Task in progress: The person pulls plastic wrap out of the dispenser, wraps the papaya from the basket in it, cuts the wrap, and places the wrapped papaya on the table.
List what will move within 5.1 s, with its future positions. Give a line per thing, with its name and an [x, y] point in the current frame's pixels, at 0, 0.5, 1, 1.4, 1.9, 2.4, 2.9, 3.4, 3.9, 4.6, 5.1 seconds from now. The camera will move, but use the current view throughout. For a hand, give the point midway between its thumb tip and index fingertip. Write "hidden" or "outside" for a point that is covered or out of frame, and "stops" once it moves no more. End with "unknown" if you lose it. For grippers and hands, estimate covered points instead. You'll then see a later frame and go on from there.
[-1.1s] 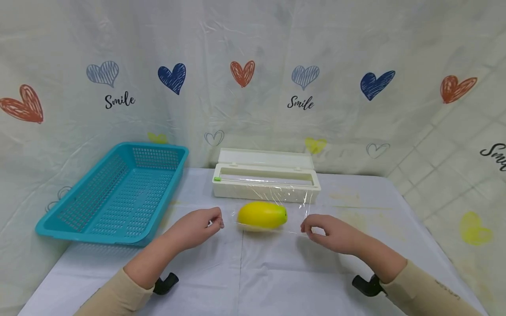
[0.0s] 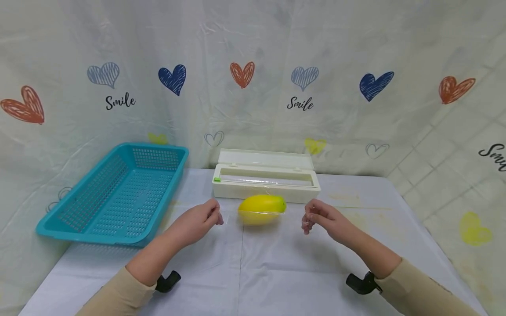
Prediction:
left hand: [224, 216] [222, 208] [226, 198] [232, 193] [235, 199] [227, 193] [267, 206] [273, 202] [272, 200] [268, 192] [265, 187]
right hand: [313, 217] [311, 211] [310, 199] [307, 197] [308, 203] [307, 206] [307, 205] [315, 195] [278, 207] [273, 206] [270, 209]

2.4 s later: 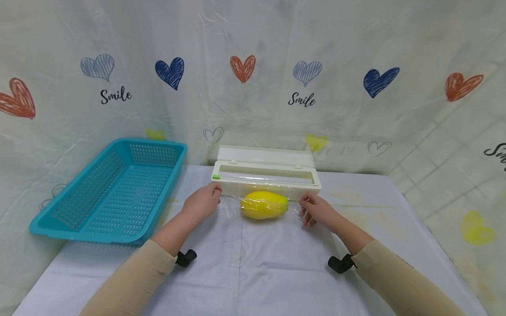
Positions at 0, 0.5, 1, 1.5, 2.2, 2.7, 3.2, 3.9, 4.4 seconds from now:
yellow papaya: [264, 205] [265, 205] [266, 204] [265, 204] [265, 206] [264, 205] [262, 204] [267, 197] [266, 188]
clear plastic wrap sheet: [264, 201] [267, 201] [269, 200] [266, 199] [266, 200] [265, 200] [263, 198] [267, 194] [266, 189]
left hand: [226, 191] [267, 204] [273, 201] [272, 198] [268, 190] [265, 185] [261, 184] [266, 199] [267, 189]
right hand: [307, 205] [307, 204] [316, 194] [278, 206] [273, 205] [270, 208] [269, 208] [274, 195] [278, 193]

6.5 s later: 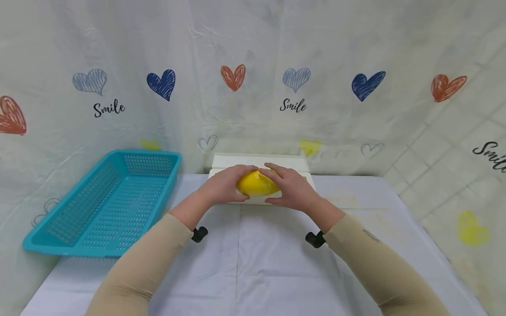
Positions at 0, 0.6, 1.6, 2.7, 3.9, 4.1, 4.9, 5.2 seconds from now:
yellow papaya: [259, 183] [260, 173] [262, 152] [263, 141] [260, 204] [260, 211] [258, 214] [258, 216]
clear plastic wrap sheet: [259, 183] [259, 175] [262, 157] [262, 149] [260, 203] [260, 207] [257, 209] [257, 211]
left hand: [260, 184] [255, 174] [259, 153] [260, 141] [256, 206] [255, 212] stops
right hand: [270, 187] [272, 175] [275, 152] [277, 141] [274, 205] [273, 211] [271, 215] [271, 216]

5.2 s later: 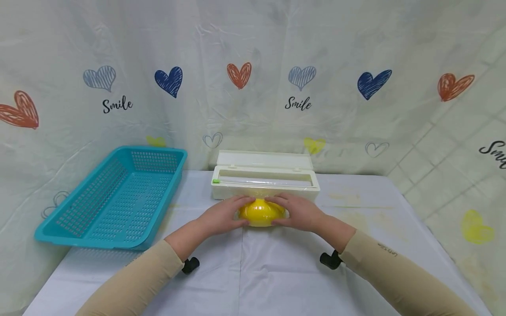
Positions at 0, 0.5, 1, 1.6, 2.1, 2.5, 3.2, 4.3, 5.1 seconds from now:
clear plastic wrap sheet: [263, 205] [261, 208] [250, 203] stops
green slide cutter: [216, 181] [216, 181] [216, 181] [216, 181] [214, 180] [216, 181] [231, 182] [233, 181] [262, 183]
left hand: [259, 212] [244, 192] [231, 179] [230, 181] [229, 181] [229, 181] [230, 181] [232, 184] [232, 185]
right hand: [275, 213] [272, 206] [250, 183] [225, 183] [223, 183] [227, 184] [240, 183] [240, 183] [270, 186]

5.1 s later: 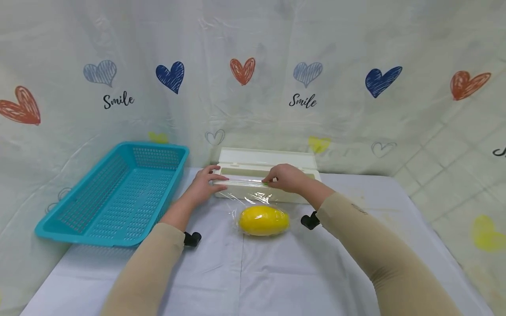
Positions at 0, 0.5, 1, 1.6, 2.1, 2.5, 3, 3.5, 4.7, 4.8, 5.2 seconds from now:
yellow papaya: [264, 220] [264, 220] [264, 220] [264, 220] [264, 222] [264, 225] [264, 225] [264, 228] [264, 231] stops
clear plastic wrap sheet: [264, 211] [264, 211] [264, 211] [264, 211] [263, 214] [264, 216] [264, 221] [265, 226] [264, 231] stops
green slide cutter: [265, 183] [293, 184] [316, 186] stops
left hand: [234, 184] [233, 184] [233, 184] [233, 183] [232, 187] [232, 194] [230, 206] [229, 218] [227, 233] [227, 233] [229, 219]
right hand: [272, 186] [300, 188] [324, 190] [313, 191] [311, 191] [316, 195] [321, 205] [326, 221] [318, 242] [318, 243] [313, 233]

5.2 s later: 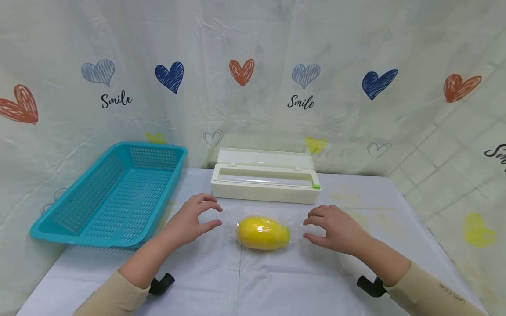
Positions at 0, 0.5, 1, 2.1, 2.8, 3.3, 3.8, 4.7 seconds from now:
yellow papaya: [263, 233] [264, 234] [265, 232] [267, 231] [269, 229] [267, 231] [266, 231] [272, 227]
clear plastic wrap sheet: [263, 233] [264, 234] [265, 232] [273, 237] [272, 235] [270, 238] [269, 239] [272, 235]
left hand: [228, 219] [257, 233] [258, 222] [255, 231] [268, 223] [267, 222] [269, 247] [278, 260]
right hand: [311, 233] [281, 235] [281, 232] [277, 219] [277, 220] [278, 222] [292, 234] [290, 257]

